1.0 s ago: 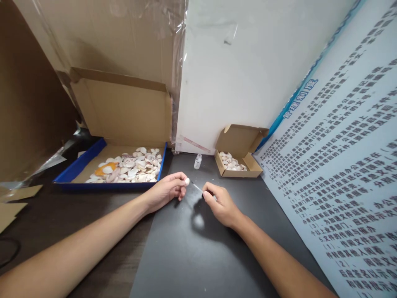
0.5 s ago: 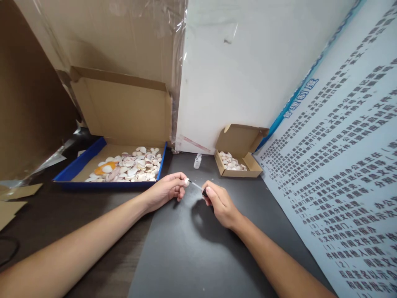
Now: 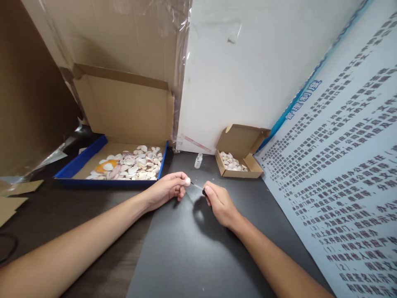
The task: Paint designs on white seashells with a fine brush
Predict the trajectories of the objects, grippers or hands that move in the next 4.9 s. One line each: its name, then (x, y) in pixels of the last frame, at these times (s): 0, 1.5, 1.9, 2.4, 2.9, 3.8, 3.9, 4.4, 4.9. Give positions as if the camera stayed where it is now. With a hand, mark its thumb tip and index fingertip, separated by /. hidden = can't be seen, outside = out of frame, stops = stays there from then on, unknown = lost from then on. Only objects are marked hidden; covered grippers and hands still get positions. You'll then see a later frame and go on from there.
small white seashell: (188, 181) (186, 184) (186, 184) (187, 184) (188, 183) (190, 184) (190, 184) (187, 174) (187, 173)
fine brush with black cap handle: (201, 189) (200, 191) (200, 191) (199, 190) (200, 192) (201, 188) (203, 186) (196, 179) (191, 186)
left hand: (190, 182)/(188, 183) (186, 186)/(185, 185) (187, 186)/(185, 185) (189, 186)/(186, 186) (192, 184)/(188, 185) (192, 186)/(188, 187) (193, 185)/(189, 187) (188, 173)/(186, 176) (186, 174)/(186, 174)
right hand: (206, 186)/(209, 201) (205, 188)/(208, 202) (205, 189)/(207, 203) (204, 190)/(207, 203) (206, 189)/(208, 203) (206, 188)/(209, 202) (207, 187)/(209, 200) (195, 181)/(201, 188) (186, 192)/(197, 191)

